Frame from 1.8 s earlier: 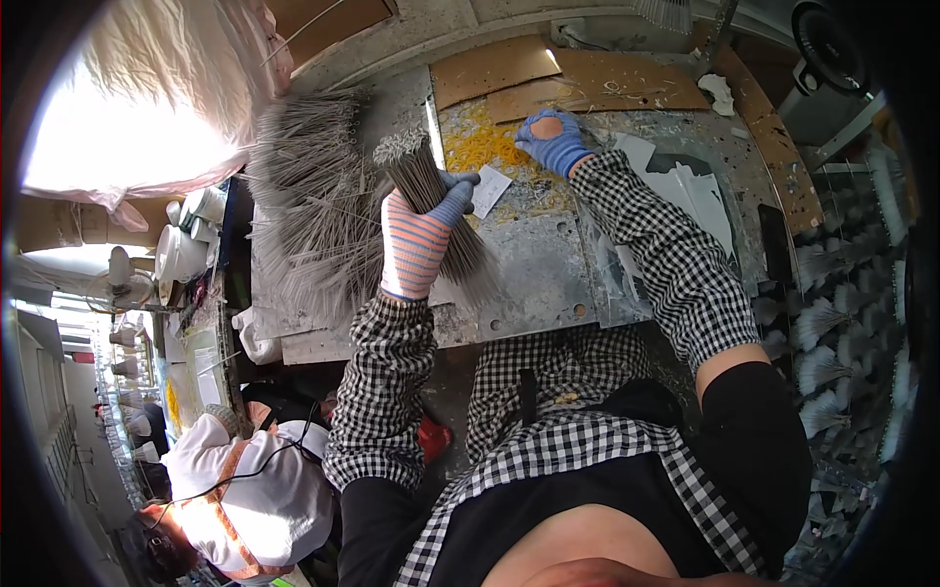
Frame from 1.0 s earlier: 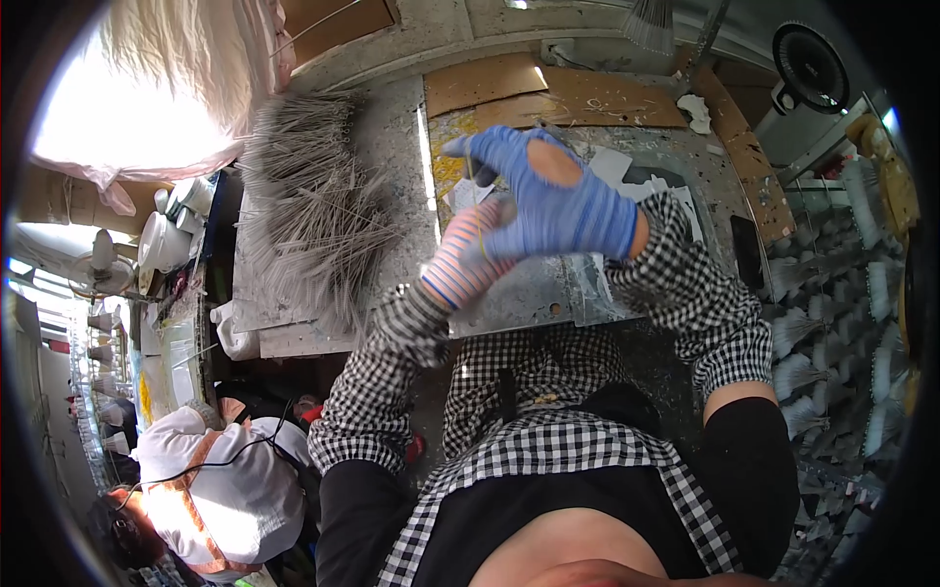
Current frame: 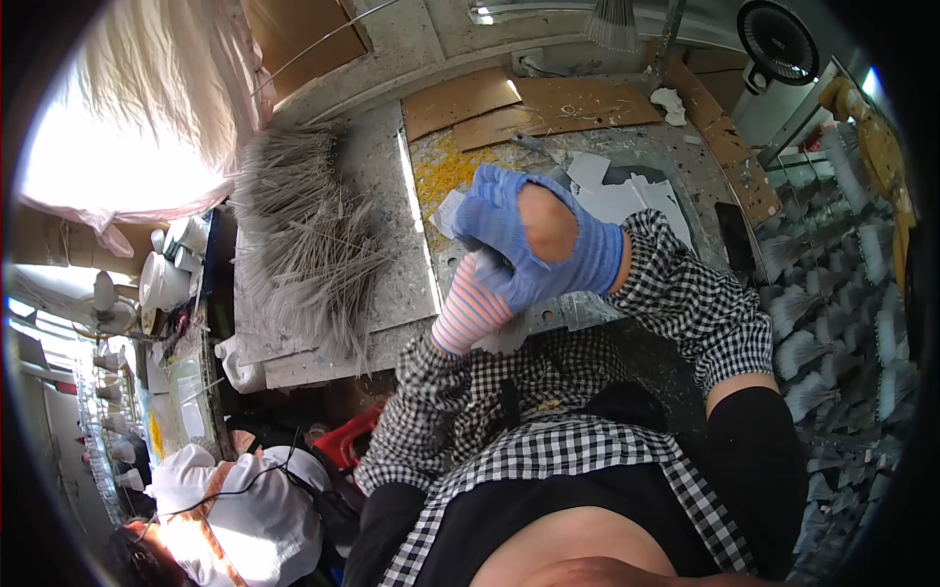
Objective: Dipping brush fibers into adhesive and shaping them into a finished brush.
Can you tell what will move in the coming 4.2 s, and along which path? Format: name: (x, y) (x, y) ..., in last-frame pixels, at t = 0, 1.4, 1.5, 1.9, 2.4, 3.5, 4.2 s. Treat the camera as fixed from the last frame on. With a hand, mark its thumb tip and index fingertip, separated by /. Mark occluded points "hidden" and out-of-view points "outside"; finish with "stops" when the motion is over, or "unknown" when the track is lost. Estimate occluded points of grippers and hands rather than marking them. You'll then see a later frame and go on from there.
banded bundle of grey wire brushes: (496, 286) (501, 273) (501, 276) (454, 236) (514, 197) (614, 191) (610, 203)
yellow rubber band: hidden hidden hidden (396, 197) (487, 126) (647, 189) (641, 200)
left hand: (534, 278)/(538, 243) (499, 284)/(509, 259) (473, 282)/(498, 251) (464, 221)/(469, 205) (530, 186)/(534, 169) (622, 207)/(632, 172) (617, 216)/(623, 184)
right hand: (481, 246)/(455, 221) (619, 286)/(616, 274) (619, 285)/(615, 273) (588, 248)/(583, 231) (560, 259)/(565, 240) (601, 232)/(608, 221) (601, 237)/(604, 222)

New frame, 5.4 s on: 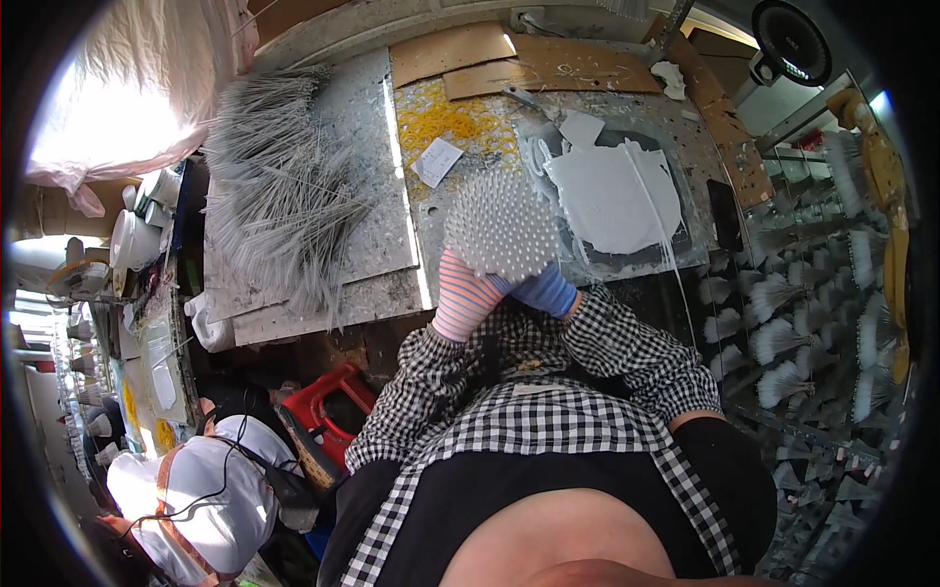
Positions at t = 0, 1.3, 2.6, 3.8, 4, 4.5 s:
banded bundle of grey wire brushes: (502, 229) (518, 222) (479, 182) (610, 181) (611, 181) (564, 130)
yellow rubber band: hidden hidden (460, 133) (641, 193) (640, 192) (544, 144)
left hand: (512, 258)/(502, 210) (519, 258)/(492, 201) (501, 179)/(502, 169) (601, 192)/(626, 159) (601, 194)/(624, 161) (579, 164)/(559, 136)
right hand: (479, 277)/(473, 240) (503, 251)/(489, 218) (540, 252)/(537, 235) (580, 205)/(585, 183) (582, 204)/(591, 190) (641, 183)/(641, 173)

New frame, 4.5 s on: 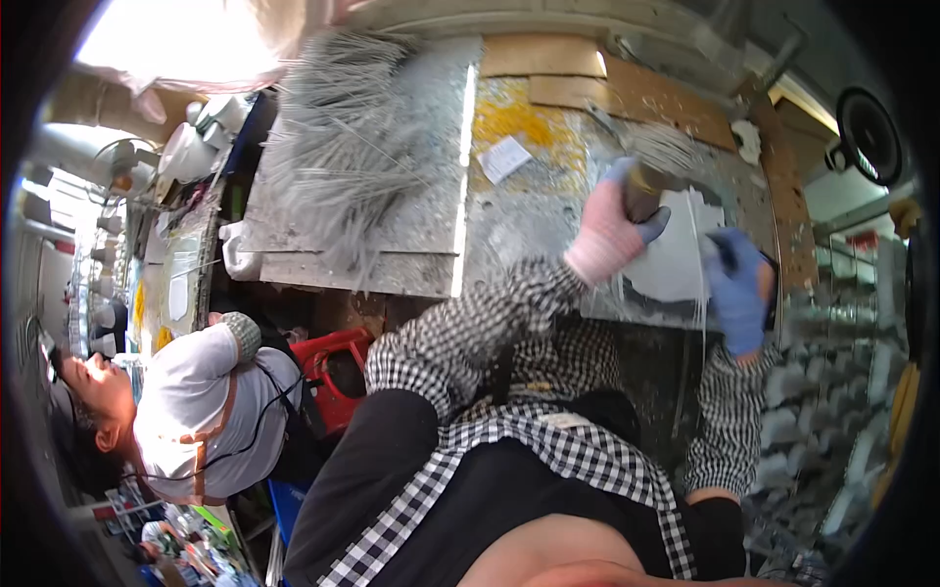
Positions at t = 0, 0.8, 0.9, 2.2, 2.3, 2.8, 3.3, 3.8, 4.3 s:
banded bundle of grey wire brushes: (654, 170) (353, 52) (335, 50) outside stops
loose bunch of grey wire brushes: hidden hidden hidden hidden hidden (352, 198) (360, 218) (339, 213) (365, 257)
yellow rubber band: (640, 182) (279, 0) (268, 12) outside outside outside outside hidden hidden
banded bundle of grey wire brushes: (724, 35) (724, 35) (724, 35) (744, 37) (742, 35) (732, 26) stops
left hand: (659, 207)/(646, 174) (369, 22)/(362, 18) (331, 22)/(330, 23) (664, 82)/(622, 19) (570, 201)/(561, 139) (390, 198)/(375, 119) (410, 235)/(375, 177) (351, 195)/(343, 174) (386, 231)/(381, 216)
right hand: (709, 243)/(711, 234) outside outside outside outside (394, 167)/(386, 157) (427, 113)/(415, 108) (345, 161)/(333, 154) (332, 129)/(331, 127)

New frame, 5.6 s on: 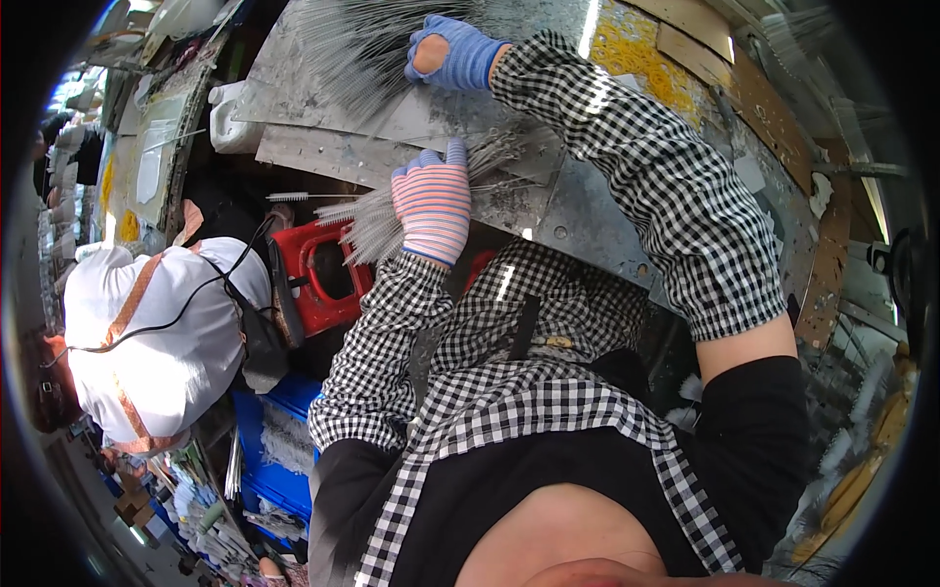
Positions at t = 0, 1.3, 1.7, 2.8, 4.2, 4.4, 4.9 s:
loose bunch of grey wire brushes: (426, 198) (490, 181) (515, 182) (556, 223) (506, 182) (490, 211) (427, 273)
left hand: (449, 174)/(446, 146) (521, 182)/(502, 144) (532, 143)/(554, 119) (588, 222)/(585, 188) (512, 175)/(526, 157) (489, 187)/(497, 174) (403, 260)/(396, 230)

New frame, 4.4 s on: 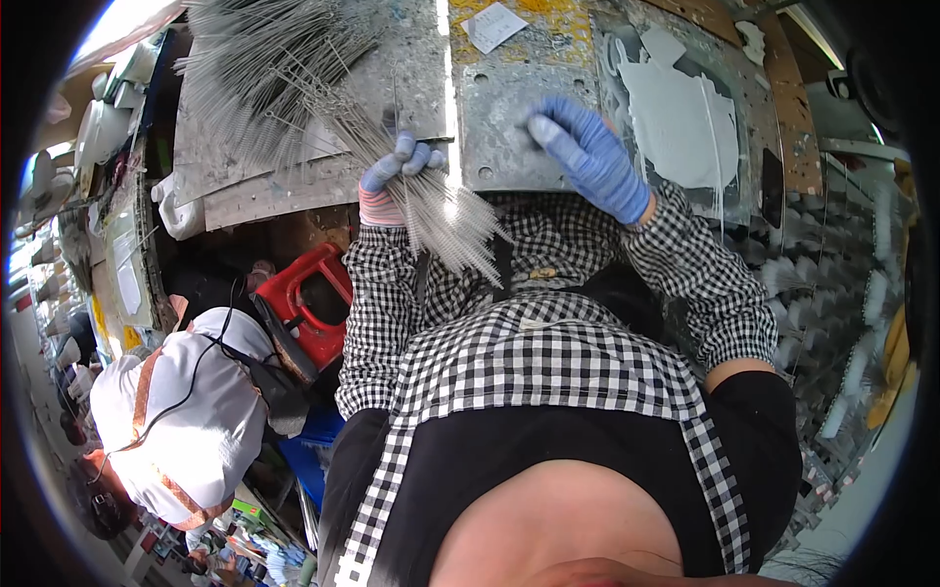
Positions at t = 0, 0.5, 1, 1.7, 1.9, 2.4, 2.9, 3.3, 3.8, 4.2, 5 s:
loose bunch of grey wire brushes: (407, 183) (366, 264) (483, 223) (498, 223) (497, 217) (509, 222) (454, 157) (520, 32) (523, 55) (511, 55) (525, 35)
left hand: (394, 163)/(398, 148) (331, 258)/(319, 236) (513, 216)/(500, 161) (531, 231)/(521, 167) (529, 226)/(523, 164) (541, 220)/(531, 166) (461, 109)/(465, 89) (528, 49)/outside (514, 79)/outside (514, 73)/(493, 11) (531, 48)/outside
right hand: (534, 133)/(524, 130) (549, 235)/(538, 224) (571, 146)/(552, 126) (498, 112)/(490, 94) outside (511, 106)/(512, 90) (567, 191)/(572, 175) (723, 69)/(743, 34) (616, 27)/(603, 2) outside (641, 46)/(635, 6)

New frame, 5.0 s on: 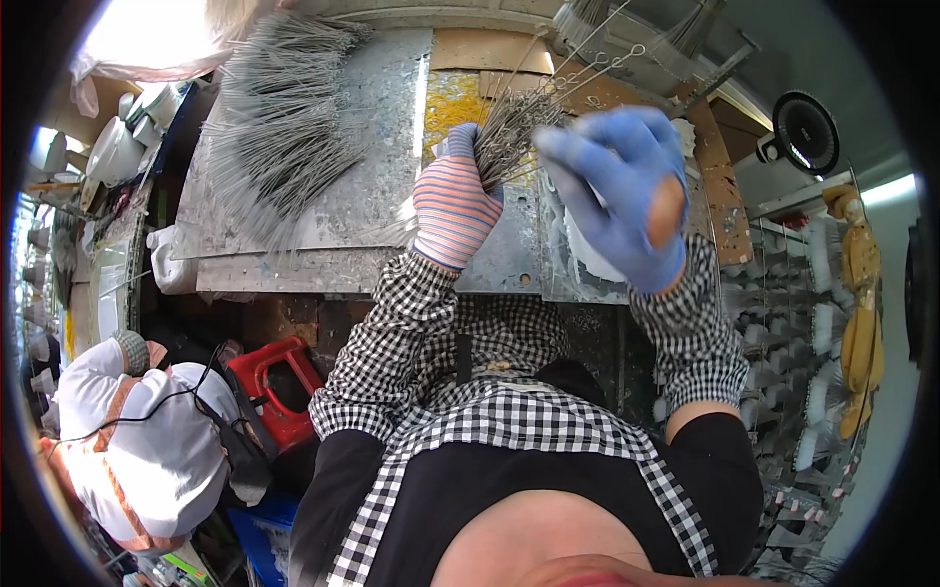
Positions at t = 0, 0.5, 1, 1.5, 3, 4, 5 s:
loose bunch of grey wire brushes: (485, 161) (465, 164) (458, 177) (491, 195) (412, 190) (426, 268) (503, 280)
left hand: (489, 172)/(467, 128) (469, 179)/(450, 134) (492, 164)/(481, 140) (520, 196)/(510, 168) (429, 212)/(426, 198) (440, 329)/(449, 304) (492, 368)/(483, 381)
right hand: (559, 169)/(553, 141) (729, 50)/(725, 36) (548, 229)/(536, 192) (499, 107)/(456, 84) (435, 251)/(467, 192) (444, 352)/(455, 294) (523, 335)/(521, 318)

